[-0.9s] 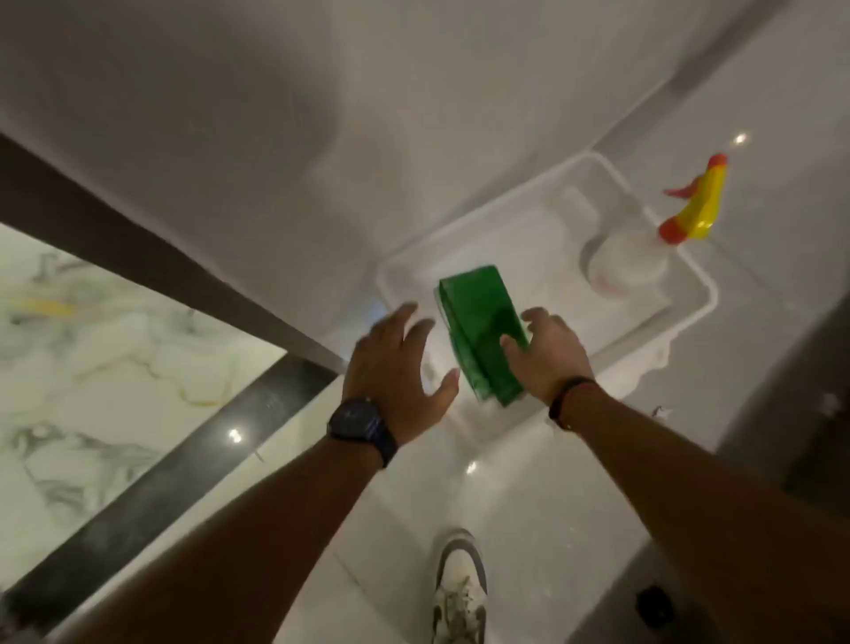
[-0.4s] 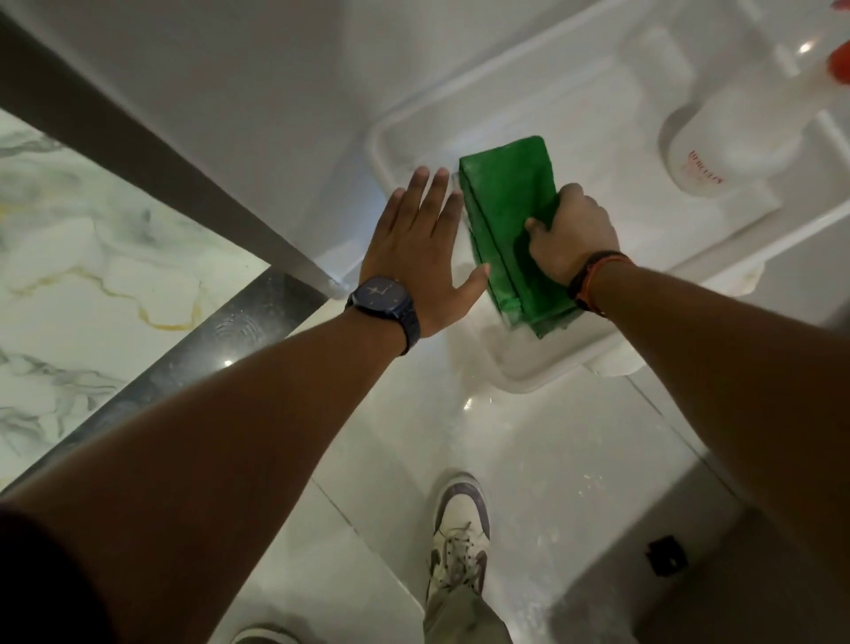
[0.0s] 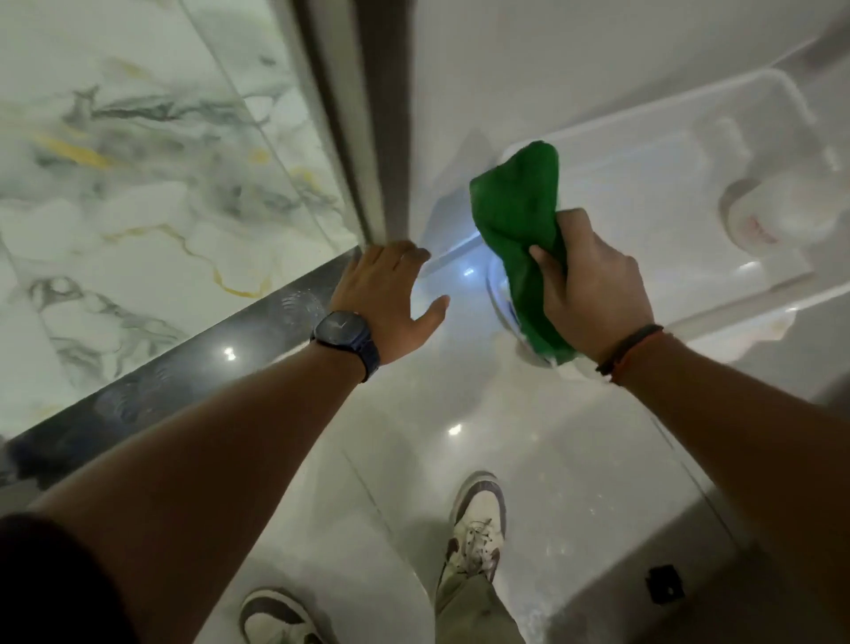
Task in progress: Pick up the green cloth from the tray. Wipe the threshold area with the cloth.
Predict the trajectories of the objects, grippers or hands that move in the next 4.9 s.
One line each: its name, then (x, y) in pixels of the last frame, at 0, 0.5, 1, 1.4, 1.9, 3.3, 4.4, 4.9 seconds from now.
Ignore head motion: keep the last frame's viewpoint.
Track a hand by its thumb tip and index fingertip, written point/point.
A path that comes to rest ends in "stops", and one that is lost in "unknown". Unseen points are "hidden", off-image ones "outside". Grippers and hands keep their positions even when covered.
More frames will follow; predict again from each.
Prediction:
green cloth: (526, 250) (334, 368) (353, 347) (338, 301) (336, 336) (310, 328) (269, 340) (224, 387)
left hand: (441, 299)/(423, 256) (277, 404)/(246, 379) (246, 381)/(212, 365) (249, 381)/(213, 363) (247, 381)/(213, 364) (182, 414)/(137, 415) (167, 430)/(120, 433) (149, 448)/(100, 452)
right hand: (538, 245)/(550, 235) (331, 354)/(335, 346) (329, 344)/(324, 317) (311, 292)/(316, 265) (314, 341)/(304, 315) (282, 331)/(275, 305) (239, 345)/(227, 321) (205, 402)/(185, 389)

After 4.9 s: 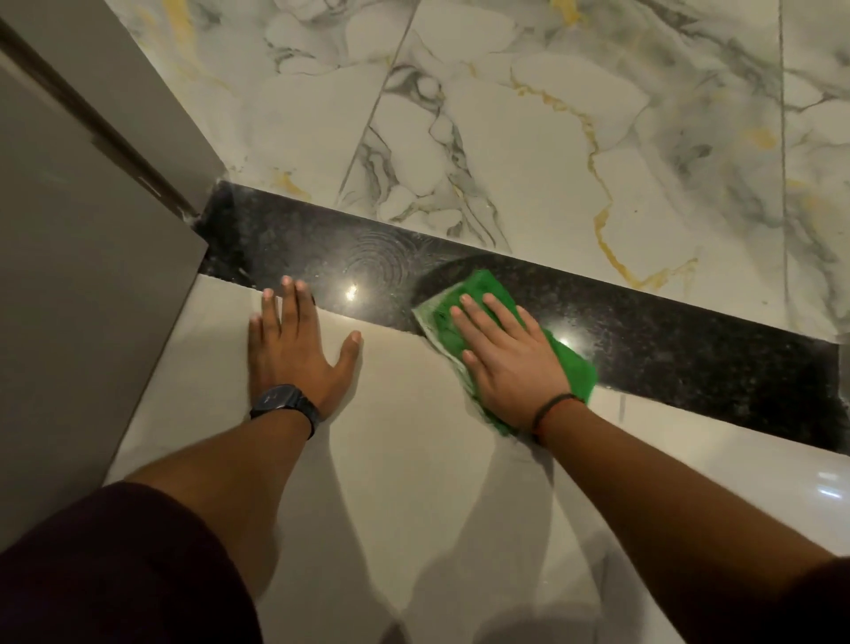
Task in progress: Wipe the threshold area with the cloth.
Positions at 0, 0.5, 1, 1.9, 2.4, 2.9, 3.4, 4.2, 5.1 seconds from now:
green cloth: (502, 353) (463, 286) (460, 309) (362, 255) (346, 271) (329, 280) (534, 360) (686, 457) hidden
left hand: (350, 335)/(299, 285) (318, 327)/(264, 284) (283, 318)/(226, 279) (266, 326)/(216, 281) (264, 329)/(215, 280) (258, 330)/(214, 281) (398, 354)/(340, 309) (571, 430)/(545, 359) outside
right hand: (469, 350)/(458, 309) (425, 279)/(427, 233) (427, 297)/(426, 258) (322, 251)/(320, 210) (314, 272)/(300, 236) (294, 287)/(278, 249) (509, 362)/(495, 321) (667, 438)/(671, 387) unknown

